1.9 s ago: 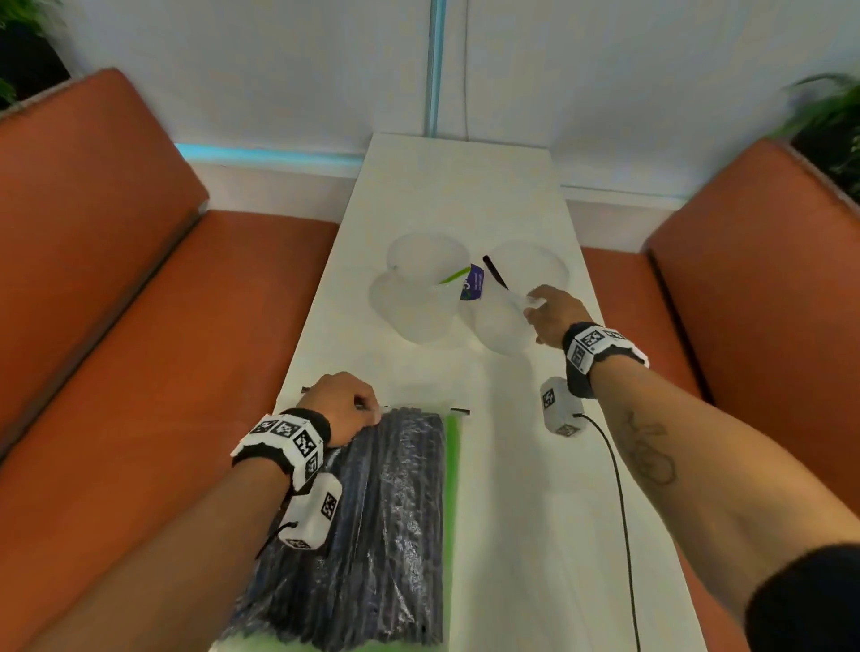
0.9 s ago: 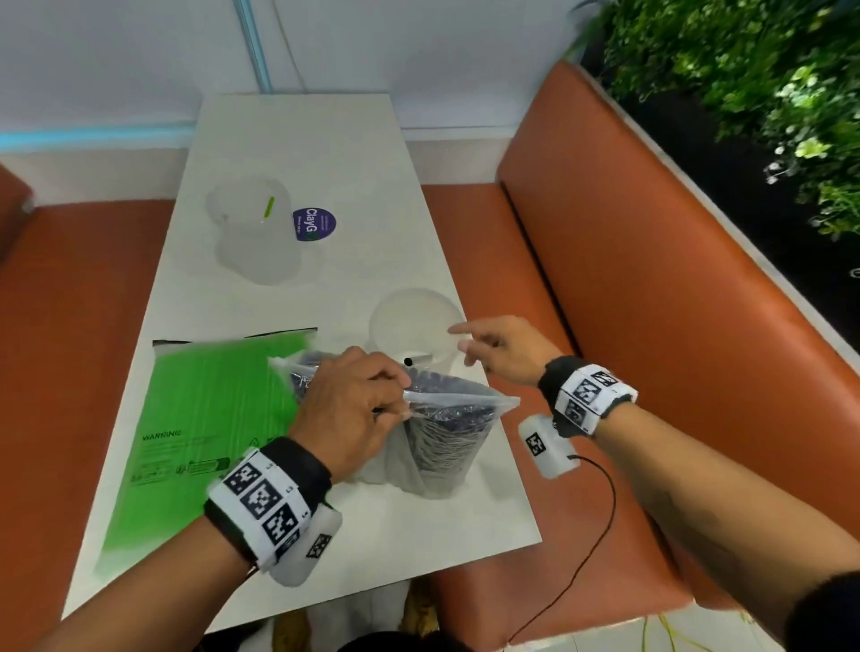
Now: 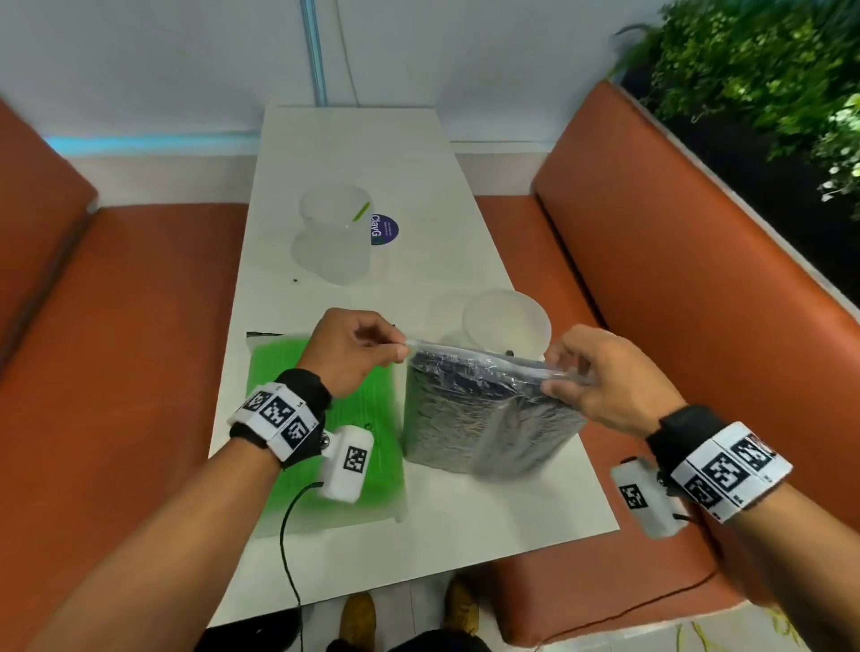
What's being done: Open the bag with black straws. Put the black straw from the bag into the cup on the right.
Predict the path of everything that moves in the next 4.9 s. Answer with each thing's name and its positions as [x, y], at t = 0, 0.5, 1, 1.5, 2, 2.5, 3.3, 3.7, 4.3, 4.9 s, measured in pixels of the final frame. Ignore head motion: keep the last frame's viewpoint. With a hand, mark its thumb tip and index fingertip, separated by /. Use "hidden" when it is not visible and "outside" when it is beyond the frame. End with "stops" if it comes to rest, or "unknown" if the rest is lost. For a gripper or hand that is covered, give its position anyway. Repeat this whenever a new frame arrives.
clear bag of black straws: [486, 410] [457, 416] [486, 408] [491, 407] [492, 402] [492, 407] [493, 401] [501, 409] [501, 392] [497, 394]
left hand: [399, 354]/[399, 346] [387, 360]/[387, 352] [395, 352]/[389, 349] [426, 394]/[413, 355] [444, 356]/[439, 394] [453, 336]/[466, 369] [449, 362]/[446, 375] [454, 414]/[450, 411] [478, 452]/[495, 435] [492, 463]/[494, 433]
right hand: [540, 384]/[550, 375] [453, 354]/[457, 360] [586, 358]/[604, 376] [573, 403]/[576, 368] [544, 371]/[532, 370] [538, 352]/[515, 361] [534, 377]/[529, 377] [548, 410]/[555, 416] [557, 413]/[557, 395] [547, 418]/[544, 399]

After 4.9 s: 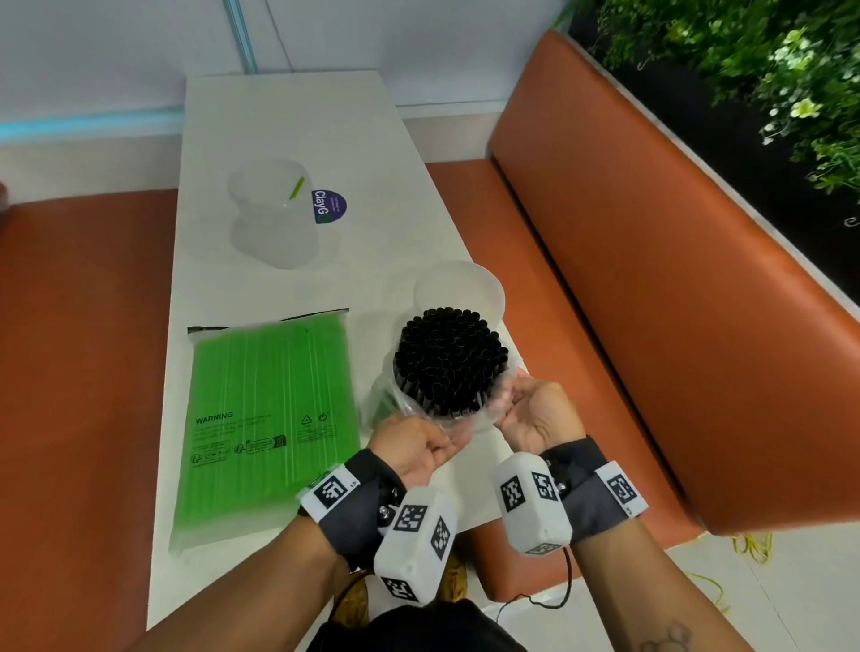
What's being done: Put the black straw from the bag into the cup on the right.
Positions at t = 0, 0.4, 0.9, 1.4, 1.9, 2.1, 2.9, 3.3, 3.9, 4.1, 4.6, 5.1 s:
clear bag of black straws: [450, 371] [462, 379] [450, 382] [441, 384] [440, 386] [437, 383] [430, 382] [427, 381] [415, 385] stops
bunch of black straws: hidden hidden hidden hidden hidden hidden [511, 353] [527, 310] [478, 248] [459, 289] [435, 291] [439, 283]
left hand: [449, 441]/[451, 410] [411, 369]/[412, 369] [401, 403]/[398, 385] [385, 421]/[386, 389] [369, 415]/[384, 389] [365, 411]/[386, 409] [371, 417]/[385, 410] [365, 419]/[379, 408] [357, 424]/[371, 420] [358, 426]/[372, 419] [357, 429]/[373, 423] [363, 426]/[377, 417]
right hand: [502, 389]/[499, 370] [516, 373]/[505, 371] [502, 367]/[494, 374] [496, 365]/[489, 368] [503, 378]/[492, 377] [496, 372]/[478, 372] [487, 357]/[485, 356] [504, 309]/[492, 305] [466, 223]/[461, 220] [444, 291]/[443, 286] [432, 315]/[429, 308] [445, 293]/[442, 268]

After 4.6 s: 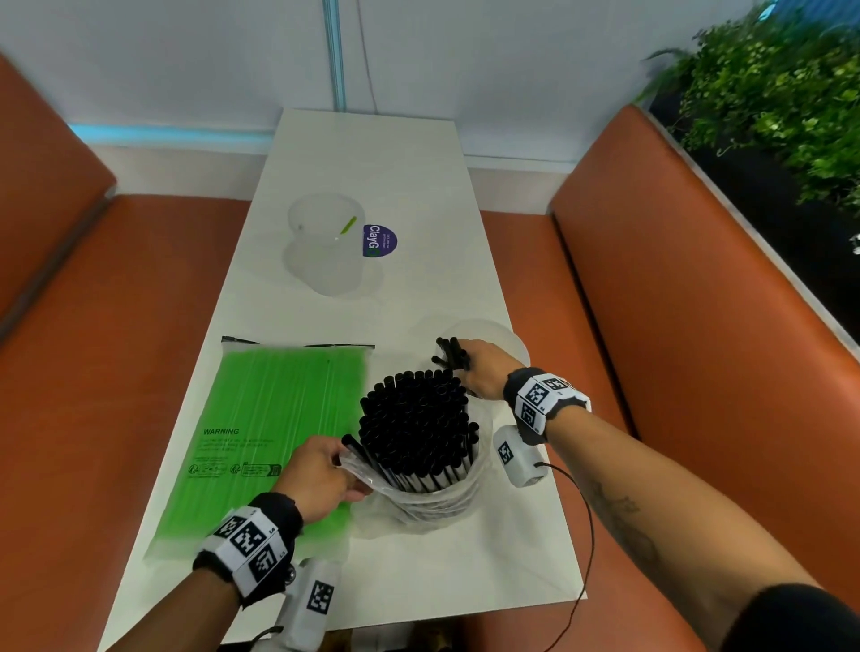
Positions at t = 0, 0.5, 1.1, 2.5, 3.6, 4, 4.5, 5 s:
bunch of black straws: hidden hidden hidden hidden hidden [467, 397] [496, 344] [533, 292]
right hand: [453, 374]/[451, 366] [470, 355]/[472, 327] [455, 413]/[449, 389] [607, 189]/[606, 193] [462, 419]/[449, 377] [457, 402]/[457, 397] [503, 302]/[496, 293] [546, 243]/[543, 232]

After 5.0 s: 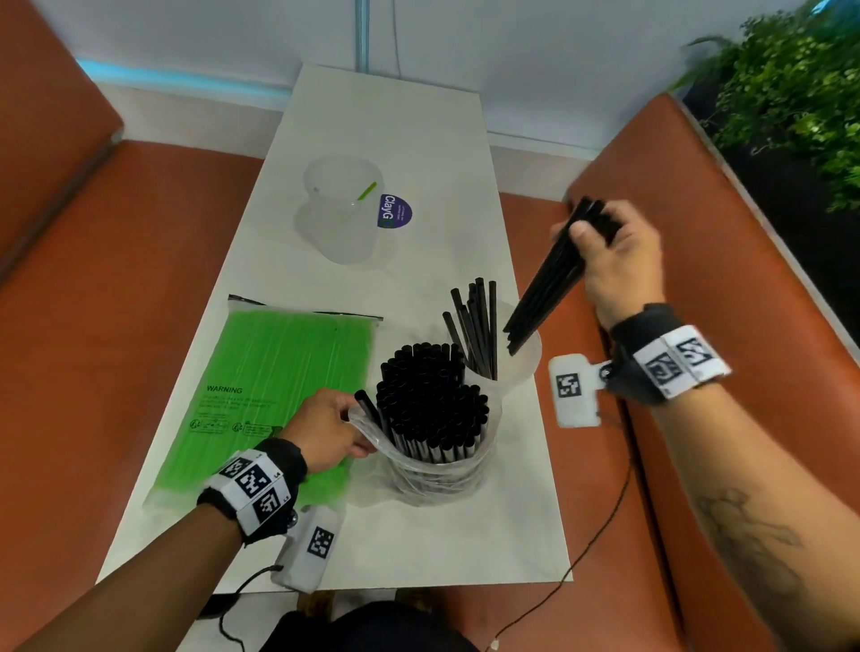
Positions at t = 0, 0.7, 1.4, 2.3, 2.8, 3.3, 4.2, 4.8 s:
bunch of black straws: hidden hidden [493, 370] [580, 271] [503, 342] hidden hidden hidden
bunch of black straws: hidden hidden hidden hidden hidden hidden [515, 319] [507, 346]
right hand: [576, 226]/[576, 214] [489, 379]/[481, 357] [479, 371]/[483, 360] [599, 222]/[607, 211] [492, 323]/[500, 309] [461, 385]/[452, 347] [529, 271]/[527, 249] [497, 328]/[495, 321]

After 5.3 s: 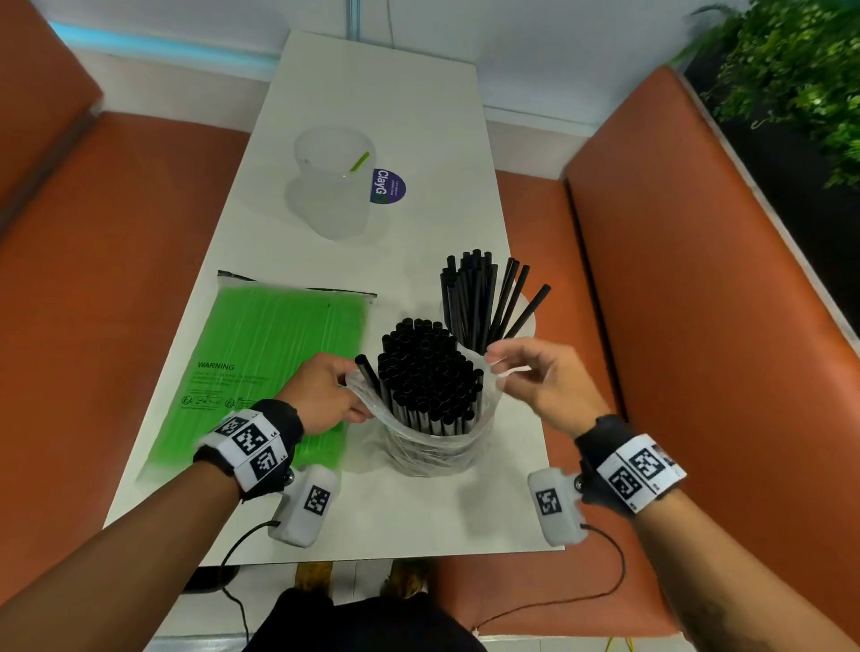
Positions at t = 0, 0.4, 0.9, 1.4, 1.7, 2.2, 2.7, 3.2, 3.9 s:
bunch of black straws: hidden hidden [476, 372] [552, 287] [544, 274] hidden hidden hidden hidden
bunch of black straws: hidden hidden hidden hidden hidden hidden hidden [486, 352] [526, 303]
right hand: [498, 380]/[489, 357] [452, 405]/[454, 374] [460, 377]/[464, 379] [566, 238]/[562, 243] [546, 229]/[536, 244] [513, 296]/[531, 263] [449, 377]/[450, 356] [476, 329]/[468, 329] [527, 272]/[527, 266]

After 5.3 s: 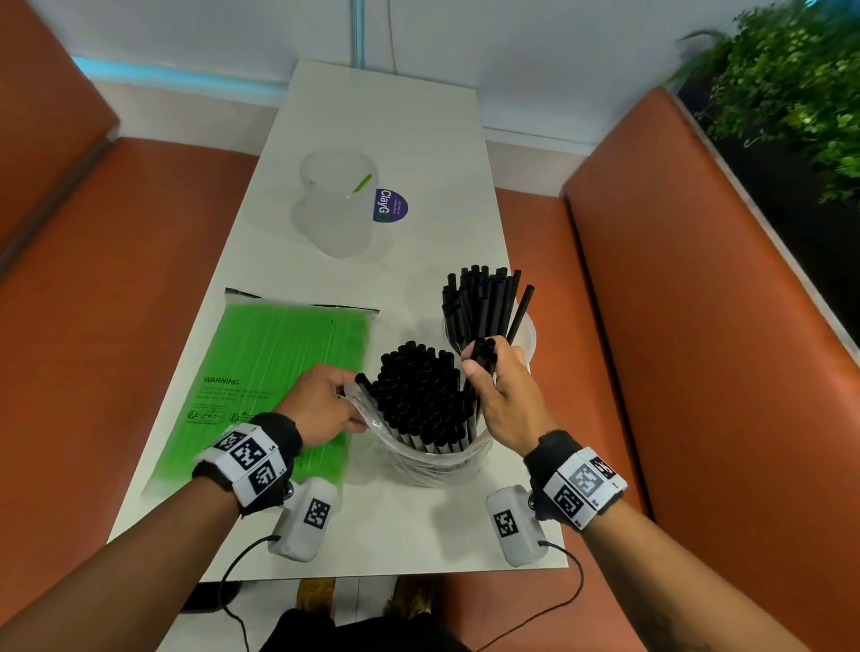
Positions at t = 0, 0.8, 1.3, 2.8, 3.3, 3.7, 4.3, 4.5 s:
bunch of black straws: [480, 372] [529, 314] hidden hidden hidden hidden hidden hidden
bunch of black straws: hidden hidden hidden [503, 354] [529, 313] hidden hidden hidden
right hand: [466, 361]/[463, 364] [532, 274]/[538, 259] [520, 312]/[513, 299] [508, 317]/[497, 308] [528, 288]/[536, 261] [527, 305]/[543, 274] [452, 378]/[456, 376] [468, 359]/[467, 360]

